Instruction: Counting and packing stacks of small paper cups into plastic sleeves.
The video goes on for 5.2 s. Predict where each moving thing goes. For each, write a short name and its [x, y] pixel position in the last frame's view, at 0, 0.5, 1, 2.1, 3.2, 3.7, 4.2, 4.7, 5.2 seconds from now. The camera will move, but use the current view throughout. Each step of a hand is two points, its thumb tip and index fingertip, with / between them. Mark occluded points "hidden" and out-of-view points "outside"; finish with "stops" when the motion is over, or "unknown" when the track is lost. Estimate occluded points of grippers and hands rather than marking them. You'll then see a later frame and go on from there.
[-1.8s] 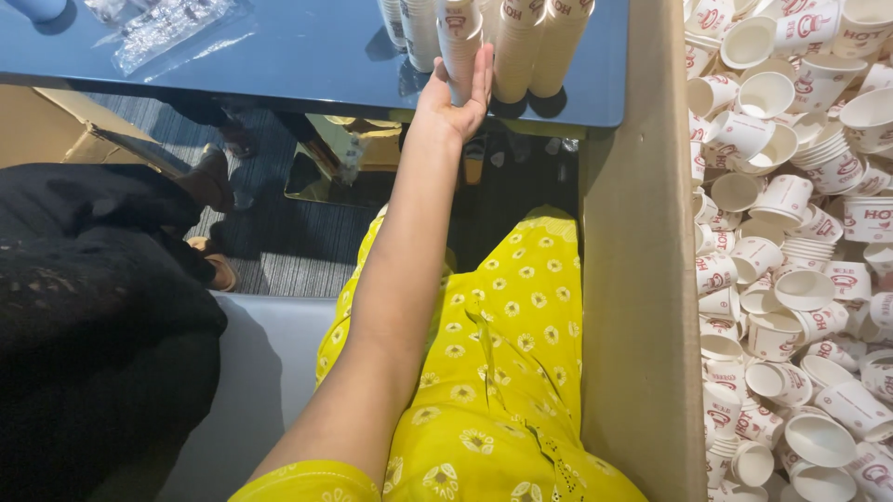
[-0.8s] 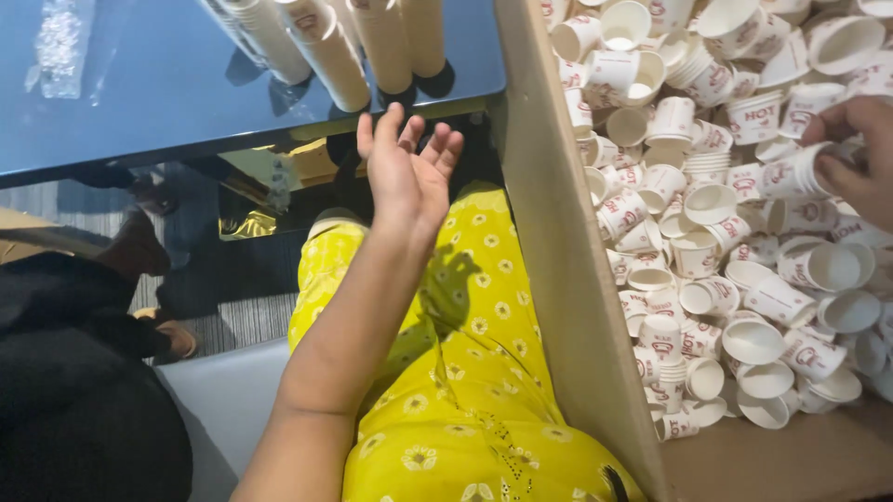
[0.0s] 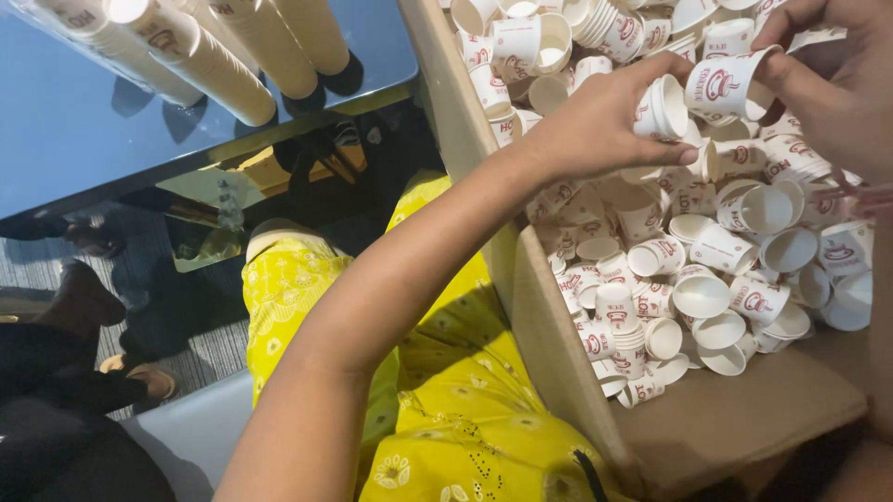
stack of nested paper cups: [659, 109] [647, 111] [636, 100] [613, 96] [636, 132] [632, 111] [634, 100] [630, 81] [589, 43]
white paper cup with red print: [730, 85] [661, 107] hidden hidden hidden hidden hidden hidden hidden
white paper cup with red print: hidden hidden hidden hidden hidden hidden [719, 66] [644, 69] hidden
left hand: [692, 159]/[693, 76] [670, 152]/[670, 59] [661, 137]/[654, 82] [646, 130]/[624, 54] [642, 183]/[657, 90] [649, 157]/[655, 80] [647, 149]/[654, 69] [662, 123]/[652, 25] [636, 42]/[577, 4]
right hand: [761, 63]/[762, 56] [672, 138]/[678, 118] [758, 54]/[754, 50] [668, 104]/[669, 100] [670, 105]/[670, 98] [620, 200]/[608, 176] [697, 97]/[704, 66] [674, 117]/[668, 75] [557, 233]/[550, 209]

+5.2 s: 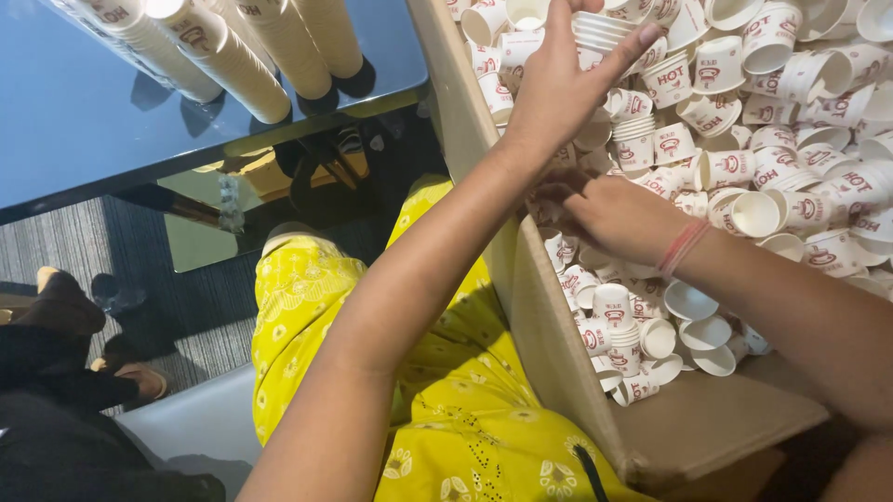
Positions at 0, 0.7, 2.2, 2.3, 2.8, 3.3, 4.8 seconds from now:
stack of nested paper cups: [603, 39] [648, 76] [616, 75] [624, 81] [610, 69] [616, 81] [642, 124]
white paper cup with red print: hidden hidden [722, 29] [698, 38] hidden hidden hidden
left hand: [650, 38]/[591, 1] [680, 115]/[660, 25] [664, 77]/[636, 56] [671, 89]/[640, 44] [653, 53]/[625, 59] [662, 86]/[627, 77] [674, 160]/[687, 53]
right hand: [563, 228]/[556, 203] [686, 80]/[679, 75] [725, 65]/[740, 62] [750, 63]/[747, 47] [656, 112]/[658, 88] [681, 116]/[690, 111] [694, 103]/[694, 89]

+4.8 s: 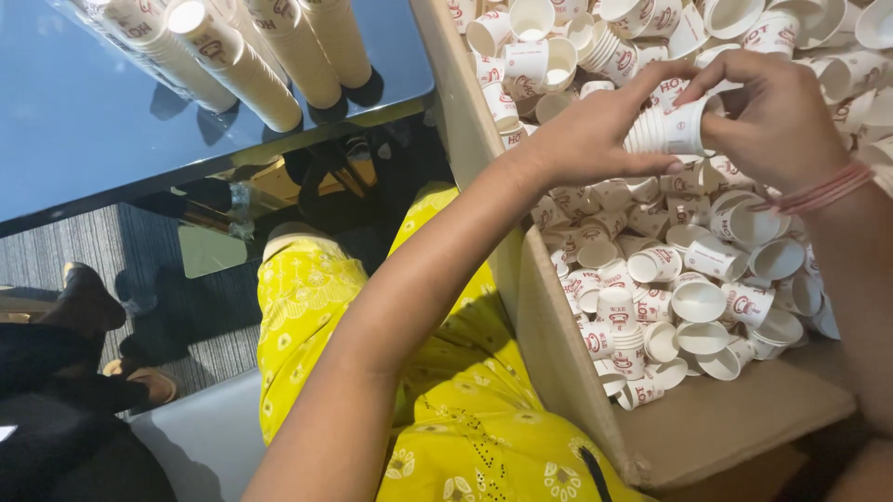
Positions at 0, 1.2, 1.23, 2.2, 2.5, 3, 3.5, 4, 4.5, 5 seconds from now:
stack of nested paper cups: [647, 132] [632, 96] [633, 96] [648, 105] [660, 99] [654, 97] [660, 95] [659, 96] [658, 90] [652, 90]
short stack of paper cups: [641, 152] [641, 152] [641, 152] [718, 68] [704, 80] [705, 80] hidden hidden hidden hidden
left hand: [679, 168]/[692, 63] [662, 117]/[648, 60] [664, 116]/[649, 59] [688, 132]/[687, 50] [690, 130]/[684, 47] [684, 120]/[666, 59] [687, 121]/[671, 54] [688, 122]/[676, 47] [683, 112]/[666, 63] [686, 111]/[671, 52]
right hand: [699, 112]/[699, 99] [669, 152]/[668, 135] [668, 149]/[667, 130] [744, 84]/[734, 69] [719, 109]/[720, 93] [717, 112]/[728, 95] [700, 123]/[698, 103] [712, 118]/[704, 104] [726, 96]/[715, 83] [740, 86]/[729, 62]

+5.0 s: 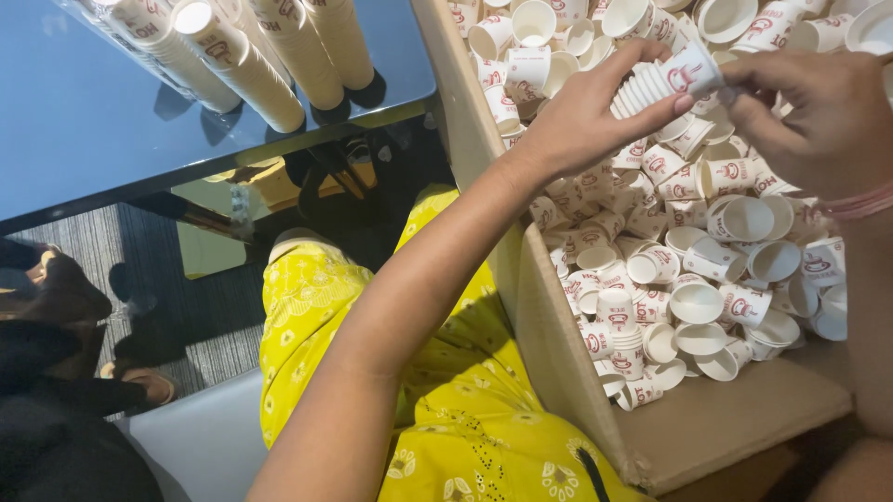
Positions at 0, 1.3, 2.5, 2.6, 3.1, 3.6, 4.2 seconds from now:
stack of nested paper cups: [647, 89] [660, 109] [650, 99] [651, 101] [660, 87] [667, 95] [669, 101]
few nested paper cups: hidden hidden [728, 76] [738, 44] [696, 69] hidden hidden
left hand: [682, 109]/[666, 52] [686, 138]/[678, 67] [678, 124]/[663, 57] [678, 128]/[667, 60] [680, 119]/[678, 37] [683, 128]/[685, 43] [688, 133]/[696, 51]
right hand: [734, 83]/[723, 61] [709, 110]/[718, 53] [703, 121]/[723, 83] [741, 55]/[758, 45] [719, 87]/[708, 78] [719, 114]/[729, 101] [711, 116]/[714, 94]

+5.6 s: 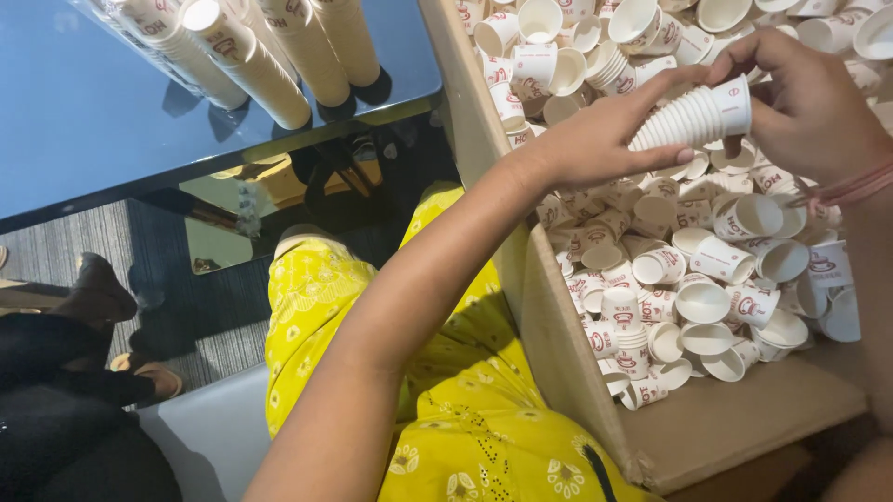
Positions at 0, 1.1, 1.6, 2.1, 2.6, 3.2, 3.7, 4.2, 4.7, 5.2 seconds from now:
stack of nested paper cups: [679, 121] [625, 24] [690, 36] [753, 47] [738, 73] [706, 63] [720, 76] [725, 59] [744, 56] [749, 46]
left hand: [690, 159]/[705, 68] [649, 45]/outside unknown
right hand: [736, 99]/[725, 78] [653, 201]/[643, 175] [674, 185]/[660, 178] [892, 28]/[878, 25] [830, 61]/[819, 60] [864, 83]/[872, 80] [842, 48]/[823, 56] [803, 59]/[796, 55] [805, 57]/[790, 45] [805, 51]/[819, 41]

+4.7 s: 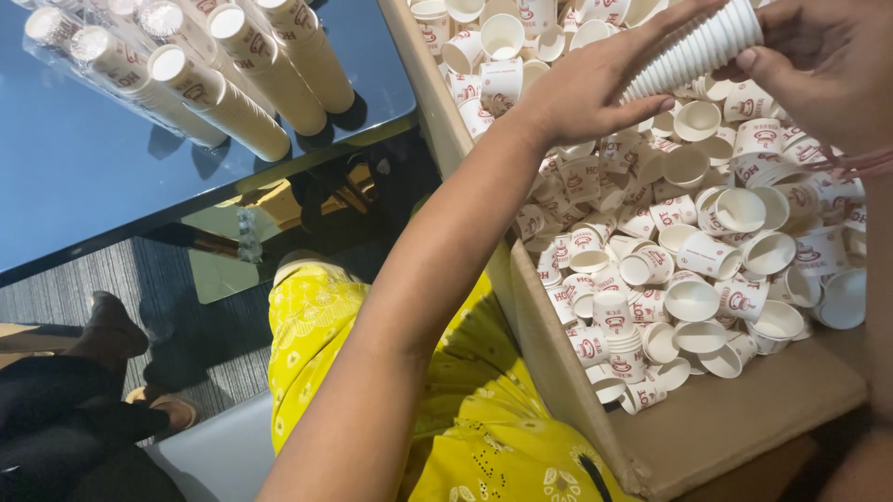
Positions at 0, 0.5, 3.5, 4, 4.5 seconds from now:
stack of nested paper cups: [691, 53] [694, 43] [199, 145] [185, 161] [185, 146]
left hand: [662, 108]/[692, 3] [668, 106]/outside [184, 173]/[232, 144] [227, 171]/[115, 209] [273, 147]/[152, 168]
right hand: [750, 50]/[733, 38] [749, 43]/[761, 33] unknown

